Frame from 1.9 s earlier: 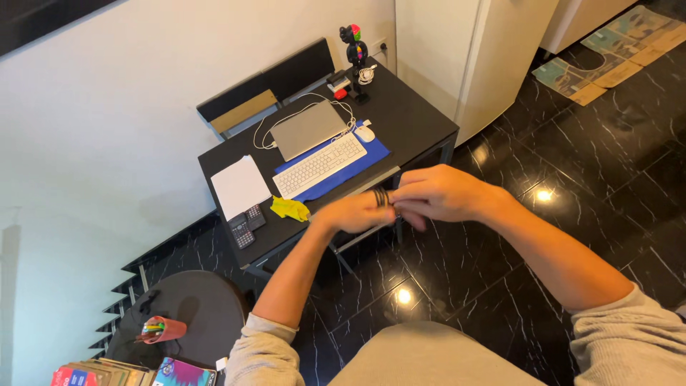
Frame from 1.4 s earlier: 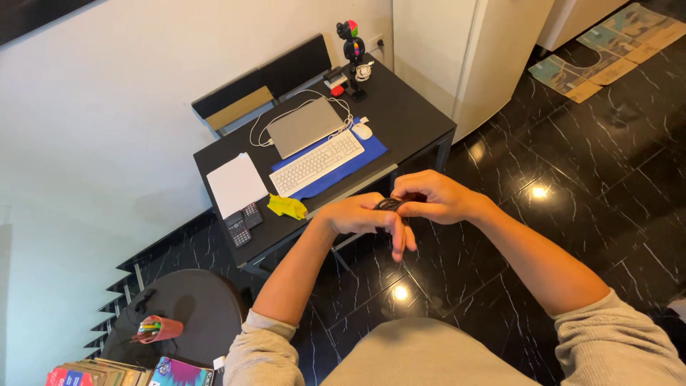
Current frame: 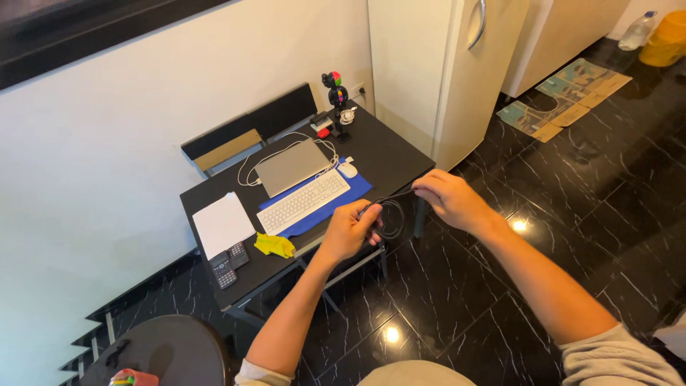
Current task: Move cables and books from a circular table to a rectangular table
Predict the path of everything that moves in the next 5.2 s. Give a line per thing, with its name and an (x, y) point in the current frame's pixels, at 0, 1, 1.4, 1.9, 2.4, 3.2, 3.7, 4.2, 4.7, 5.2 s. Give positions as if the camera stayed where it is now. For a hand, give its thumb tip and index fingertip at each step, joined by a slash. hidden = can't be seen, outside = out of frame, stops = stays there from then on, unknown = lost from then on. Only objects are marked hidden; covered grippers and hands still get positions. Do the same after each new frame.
black coiled cable: (387, 218) (394, 216) (370, 204) (393, 208) (396, 217) (421, 193) (433, 164) (422, 136) (388, 111) (381, 104)
left hand: (376, 206)/(379, 221) (385, 206)/(376, 223) (358, 193)/(361, 208) (378, 206)/(386, 216) (386, 209)/(385, 227) (412, 185)/(416, 195) (427, 158)/(432, 166) (416, 132)/(419, 136) (381, 104)/(385, 107) (374, 100)/(372, 101)
right hand: (416, 190)/(411, 186) (390, 212)/(380, 194) (409, 206)/(403, 204) (423, 194)/(416, 189) (416, 217)/(407, 208) (437, 192)/(429, 190) (450, 169)/(455, 158) (433, 137)/(434, 129) (400, 109)/(398, 107) (392, 99)/(392, 96)

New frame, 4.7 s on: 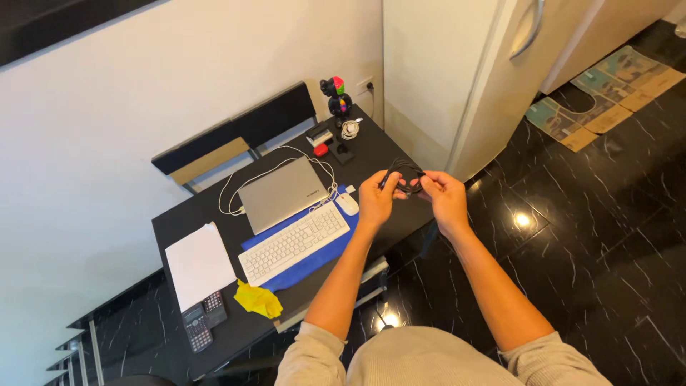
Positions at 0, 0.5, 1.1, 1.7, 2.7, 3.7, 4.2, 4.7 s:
black coiled cable: (405, 178) (396, 160) (390, 120) (375, 104) (353, 123) (349, 129) stops
left hand: (396, 173)/(401, 176) (386, 156)/(383, 154) (384, 119)/(380, 123) (371, 104)/(371, 99) (349, 129)/(347, 129) (347, 119)/(340, 114) (342, 213)/(328, 211) outside
right hand: (422, 177)/(419, 173) (411, 155)/(411, 151) (403, 112)/(401, 108) (388, 96)/(386, 92) (359, 116)/(360, 114) (352, 116)/(352, 106) (363, 194)/(352, 187) (396, 353)/(383, 353)

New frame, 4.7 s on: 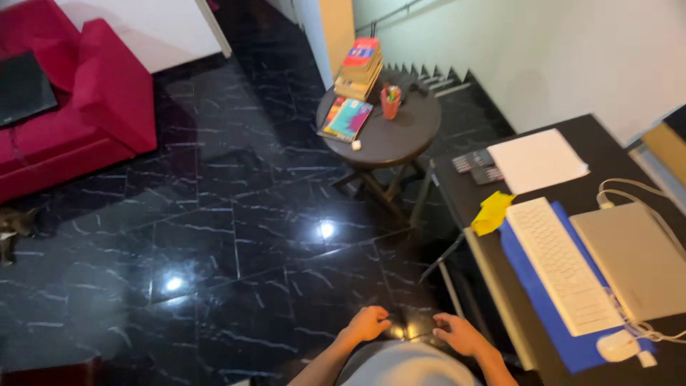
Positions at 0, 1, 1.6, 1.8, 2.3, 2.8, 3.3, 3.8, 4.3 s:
small white charger block: (356, 145) (356, 145) (354, 144) (381, 142) (511, 286) outside outside outside outside
left hand: (390, 320)/(386, 314) (351, 161)/(348, 155) (351, 150)/(351, 144) (376, 142)/(378, 136) (509, 276)/(520, 270) outside outside outside outside
right hand: (433, 330)/(432, 318) (364, 162)/(368, 154) (351, 150)/(354, 140) (376, 149)/(384, 143) (496, 286)/(513, 277) outside outside outside outside

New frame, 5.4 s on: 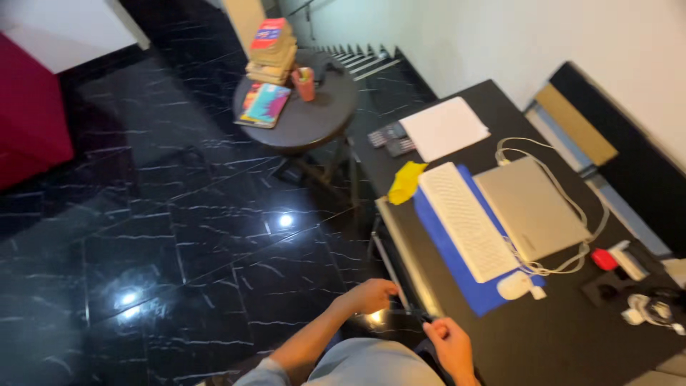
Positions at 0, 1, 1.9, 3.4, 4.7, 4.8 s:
red and blue Larousse dictionary: (268, 34) (268, 34) (268, 34) (302, 24) (474, 99) (486, 100)
left hand: (384, 299)/(397, 293) (263, 274)/(268, 271) (258, 144)/(261, 144) (282, 24)/(284, 25) (469, 74)/(466, 77) (481, 81)/(476, 83)
right hand: (426, 325)/(433, 332) (309, 245)/(314, 242) (278, 138)/(282, 140) (300, 31)/(304, 38) (465, 104)/(478, 108) (466, 95)/(484, 95)

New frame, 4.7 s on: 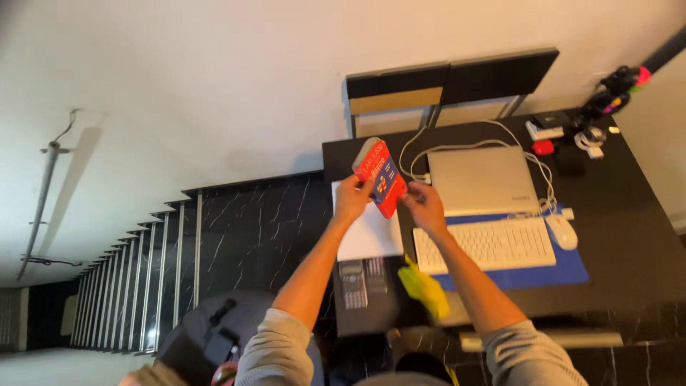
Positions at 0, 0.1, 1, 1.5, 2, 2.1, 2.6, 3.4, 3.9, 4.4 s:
red and blue Larousse dictionary: (381, 177) (385, 164) (394, 139) stops
orange paperback novel: outside outside outside outside outside outside outside outside outside (179, 310)
left hand: (376, 178)/(373, 181) (383, 168)/(378, 172) (404, 149)/(389, 138) (406, 149)/(389, 137) (391, 168)/(380, 156) (378, 194)/(371, 181) (287, 384)/(281, 375) outside outside (136, 355)/(151, 347)
right hand: (402, 196)/(409, 184) (392, 190)/(401, 172) (391, 151)/(396, 133) (388, 151)/(400, 133) (391, 174)/(402, 162) (391, 200)/(397, 188) (333, 366)/(331, 358) outside outside (173, 356)/(179, 346)

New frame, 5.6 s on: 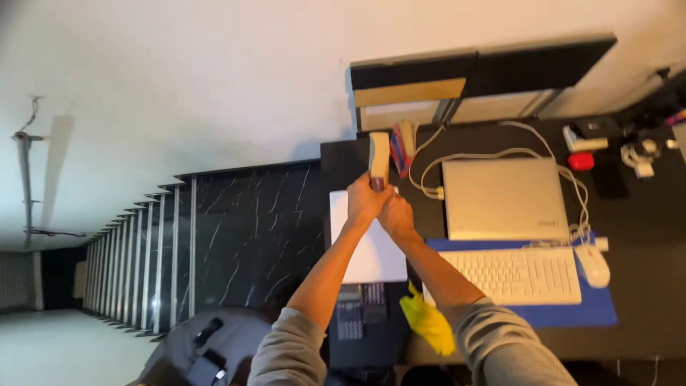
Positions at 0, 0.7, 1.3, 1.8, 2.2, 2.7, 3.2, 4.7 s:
orange paperback novel: (378, 160) (383, 151) (376, 146) (376, 145) (371, 155) stops
green book: outside outside outside outside outside outside outside (131, 348)
left hand: (391, 187)/(375, 173) (395, 174)/(380, 158) (385, 170)/(378, 144) (381, 178)/(371, 149) (353, 221)/(348, 207) outside outside outside
right hand: (383, 203)/(388, 192) (387, 173)/(388, 178) (382, 168)/(383, 173) (373, 179)/(387, 165) (354, 208)/(376, 193) outside outside (143, 376)/(151, 360)

